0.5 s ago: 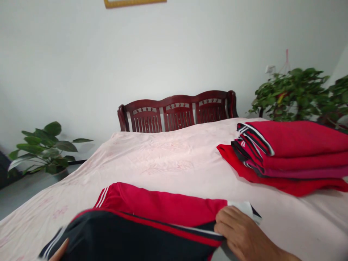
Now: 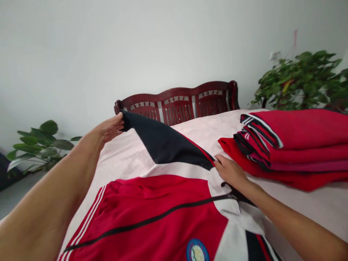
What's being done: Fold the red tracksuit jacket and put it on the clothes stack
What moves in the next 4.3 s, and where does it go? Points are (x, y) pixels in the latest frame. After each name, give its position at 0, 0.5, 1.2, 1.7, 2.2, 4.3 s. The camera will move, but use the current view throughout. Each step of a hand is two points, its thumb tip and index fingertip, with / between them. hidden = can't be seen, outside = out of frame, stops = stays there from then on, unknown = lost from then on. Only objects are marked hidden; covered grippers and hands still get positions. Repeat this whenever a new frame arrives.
red, navy and white tracksuit jacket: (163, 210) (166, 216) (151, 251) outside outside outside
left hand: (124, 118)/(125, 124) (114, 188)/(108, 184) unknown
right hand: (217, 164)/(214, 165) (221, 175)/(218, 171) outside outside outside outside

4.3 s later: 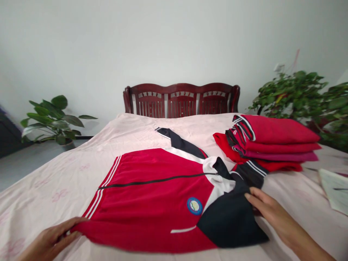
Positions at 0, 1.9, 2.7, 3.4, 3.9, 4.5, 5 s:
red, navy and white tracksuit jacket: (166, 194) (164, 186) (165, 187) (162, 185) (165, 178) (163, 176) (167, 180)
left hand: (81, 232)/(85, 223) (146, 169)/(139, 165) unknown
right hand: (242, 194)/(244, 198) (222, 209)/(207, 205) (250, 215)/(226, 198) (217, 201)/(209, 186) (199, 154)/(195, 148) (191, 144)/(194, 146) (198, 157)/(203, 158)

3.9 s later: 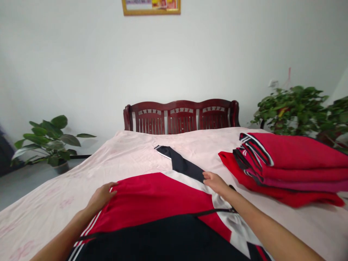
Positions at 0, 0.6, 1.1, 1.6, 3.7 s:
left hand: (115, 190)/(118, 185) (127, 184)/(129, 180) (108, 215)/(119, 211) unknown
right hand: (205, 181)/(201, 173) (195, 167)/(198, 169) (205, 185)/(210, 186) (185, 174)/(182, 171) (179, 201)/(179, 198)

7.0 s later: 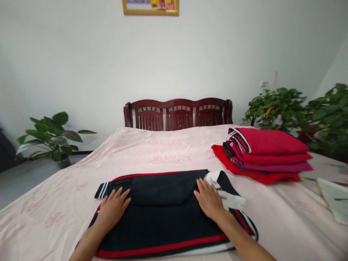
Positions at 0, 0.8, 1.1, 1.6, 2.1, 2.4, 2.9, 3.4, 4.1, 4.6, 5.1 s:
left hand: (127, 200)/(129, 189) (132, 210)/(133, 197) (132, 209)/(132, 197) (132, 210)/(133, 198) (130, 209)/(129, 195) (130, 208)/(129, 196) (129, 207)/(129, 199) (129, 207)/(129, 200) (130, 208)/(130, 200) (134, 209)/(140, 201) (137, 211)/(143, 203)
right hand: (195, 191)/(196, 181) (198, 206)/(199, 193) (198, 206)/(199, 193) (199, 205)/(199, 195) (187, 183)/(186, 183) (194, 182)/(192, 185) (198, 195)/(192, 188) (198, 194)/(192, 188) (198, 194)/(192, 188) (189, 186)/(187, 180) (195, 189)/(197, 179)

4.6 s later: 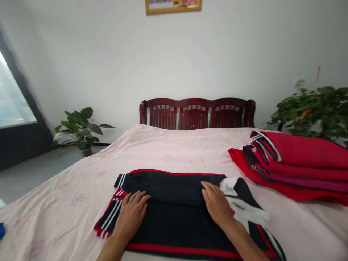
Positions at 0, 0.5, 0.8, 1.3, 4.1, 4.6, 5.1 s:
red, navy and white tracksuit jacket: (181, 210) (181, 211) (182, 213) (182, 214) (178, 214) (180, 213) (184, 217)
right hand: (203, 189)/(200, 182) (208, 193)/(211, 183) (214, 199)/(213, 189) (214, 199)/(213, 189) (233, 194)/(240, 197) (235, 190)/(236, 194) (240, 186)/(241, 185)

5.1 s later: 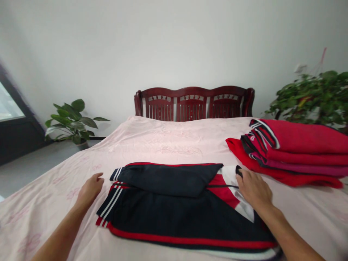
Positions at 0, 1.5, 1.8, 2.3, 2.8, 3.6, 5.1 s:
left hand: (108, 175)/(108, 174) (140, 185)/(139, 174) stops
right hand: (238, 174)/(239, 172) (210, 188)/(208, 190) (203, 194)/(194, 186) (209, 191)/(200, 189) (216, 215)/(209, 214) (220, 226)/(226, 234) (207, 225)/(203, 227)

